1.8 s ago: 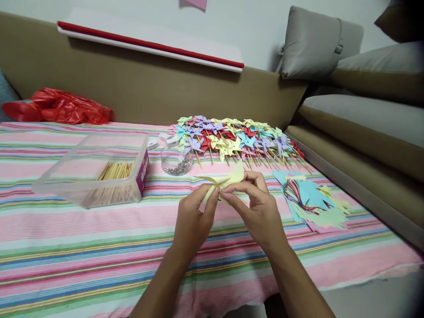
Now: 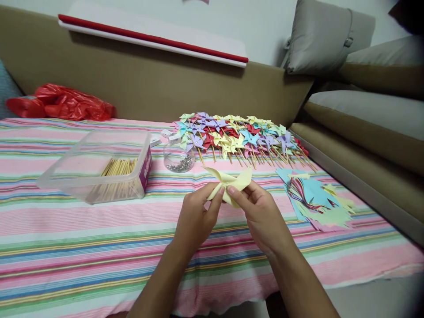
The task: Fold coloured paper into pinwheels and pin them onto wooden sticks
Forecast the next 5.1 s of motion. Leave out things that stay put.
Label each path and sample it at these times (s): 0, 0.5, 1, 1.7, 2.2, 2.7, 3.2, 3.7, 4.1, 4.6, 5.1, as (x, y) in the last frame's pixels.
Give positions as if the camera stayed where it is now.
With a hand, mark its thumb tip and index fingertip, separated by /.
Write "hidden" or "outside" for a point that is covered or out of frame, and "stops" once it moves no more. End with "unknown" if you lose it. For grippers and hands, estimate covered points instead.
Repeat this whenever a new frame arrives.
yellow paper pinwheel: (228, 184) (227, 184) (230, 185) (233, 187) (253, 180) (255, 178) (253, 179) (311, 219) (317, 230) (306, 231) (303, 229)
wooden stick: hidden hidden hidden hidden hidden hidden (113, 130) (265, 203) (285, 210) (286, 214) (288, 216)
left hand: (225, 190)/(226, 201) (225, 191)/(227, 201) (231, 196)/(224, 206) (224, 189)/(225, 191) (103, 139)/(111, 148) unknown
right hand: (228, 186)/(225, 176) (227, 185)/(225, 179) (229, 187)/(227, 182) (232, 186)/(228, 182) (259, 182)/(250, 181) (258, 180)/(251, 179) (259, 184)/(250, 180) (337, 207)/(323, 209) (377, 229)/(339, 225) (325, 214)/(322, 223) (321, 215)/(322, 224)

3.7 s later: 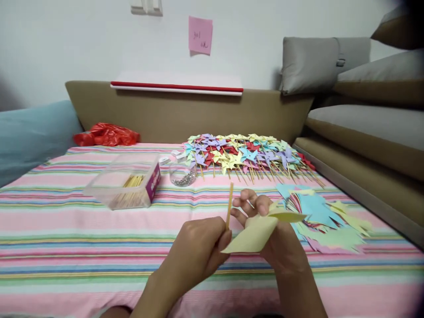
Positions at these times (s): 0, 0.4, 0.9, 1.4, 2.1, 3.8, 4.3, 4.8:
yellow paper pinwheel: (264, 227) (258, 234) (253, 236) (252, 235) (234, 210) (220, 126) (218, 139) (230, 137)
wooden stick: (229, 212) (246, 219) (244, 222) (244, 223) hidden (226, 134) hidden hidden
left hand: (225, 231)/(219, 248) (226, 237)/(225, 253) (220, 240)/(217, 258) (219, 239)/(217, 257) (215, 230)/(217, 242) unknown
right hand: (261, 213)/(261, 217) (263, 225)/(260, 227) (247, 218)/(252, 226) (247, 218)/(252, 226) (235, 204)/(236, 195) (224, 139)/(228, 138) (219, 140)/(224, 139) (292, 178)/(301, 182)

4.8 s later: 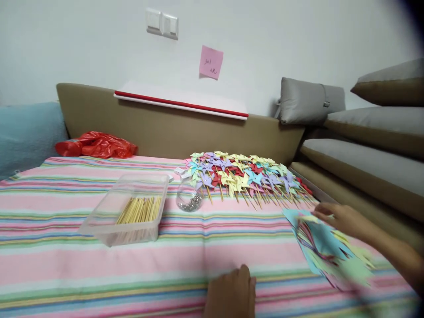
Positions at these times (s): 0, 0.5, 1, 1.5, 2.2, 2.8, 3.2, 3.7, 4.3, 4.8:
light blue pinwheel paper: (325, 238) (325, 238) (332, 240) (254, 239) (222, 244) (226, 246) (224, 248) (230, 248) (239, 253) (243, 262)
right hand: (307, 208)/(315, 211) (341, 257)/(331, 251) (359, 247)/(351, 243) (280, 237)/(272, 240) (248, 280)/(248, 254) (241, 289)/(238, 293) (244, 290)/(242, 294) (252, 270)/(250, 270) (253, 270)/(255, 242) (254, 276)/(244, 267)

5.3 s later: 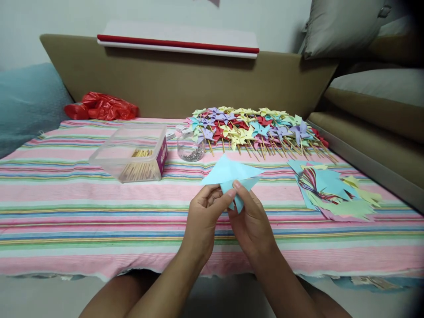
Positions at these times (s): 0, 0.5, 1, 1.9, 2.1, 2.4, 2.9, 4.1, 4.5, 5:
light blue pinwheel paper: (232, 178) (224, 177) (208, 174) (223, 179) (222, 178) (222, 180) (232, 190) (228, 182) (211, 173) (218, 178)
left hand: (235, 190)/(232, 183) (222, 181)/(222, 186) (209, 178)/(208, 188) (226, 186)/(224, 197) (226, 185)/(222, 197) (226, 185)/(217, 202) (228, 192)/(223, 204) (225, 181)/(222, 192) (207, 173)/(204, 180) (216, 179)/(210, 190)
right hand: (234, 182)/(234, 182) (236, 183)/(234, 178) (224, 193)/(222, 193) (231, 185)/(231, 193) (229, 185)/(231, 193) (228, 187)/(241, 188) (233, 194)/(226, 192) (230, 185)/(228, 182) (220, 197)/(234, 180) (227, 187)/(226, 190)

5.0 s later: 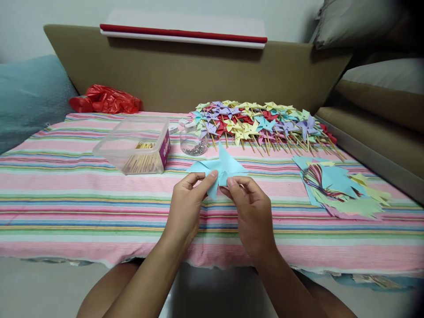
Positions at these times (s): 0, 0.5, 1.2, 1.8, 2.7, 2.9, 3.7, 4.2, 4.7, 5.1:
light blue pinwheel paper: (221, 170) (227, 173) (230, 174) (236, 182) (236, 178) (234, 178) (231, 176) (228, 177) (233, 175) (212, 169)
left hand: (219, 171)/(212, 182) (227, 176)/(222, 184) (231, 177)/(218, 194) (233, 184)/(227, 192) (221, 168)/(231, 179) (220, 169)/(230, 176) (224, 175)/(224, 166) (224, 177)/(220, 172) (235, 179)/(235, 175) (215, 166)/(213, 173)
right hand: (229, 179)/(228, 183) (230, 178)/(233, 184) (229, 180)/(240, 185) (232, 186)/(229, 180) (238, 179)/(235, 181) (235, 181)/(231, 180) (233, 178)/(231, 179) (229, 180)/(225, 180) (235, 177)/(230, 173) (240, 178)/(248, 163)

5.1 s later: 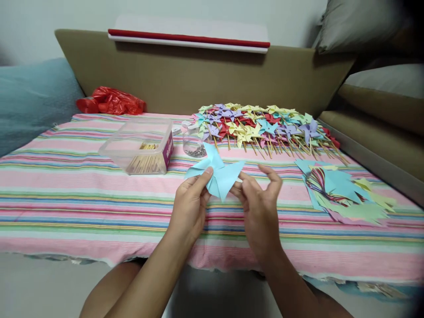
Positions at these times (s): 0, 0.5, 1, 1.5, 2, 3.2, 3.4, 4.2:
light blue pinwheel paper: (215, 170) (219, 174) (228, 176) (228, 176) (140, 141) (65, 151) (72, 150) (171, 149)
left hand: (218, 167)/(216, 174) (221, 172)/(221, 177) (230, 176)/(230, 183) (227, 176)/(227, 185) (141, 142)/(138, 141) (61, 150)/(57, 144) (69, 149)/(61, 142) (174, 148)/(174, 152)
right hand: (243, 180)/(251, 166) (230, 185)/(230, 189) (232, 182)/(234, 186) (234, 180)/(245, 175) (256, 171)/(252, 176) (192, 149)/(194, 147) (190, 146)/(192, 144) (253, 176)/(249, 168)

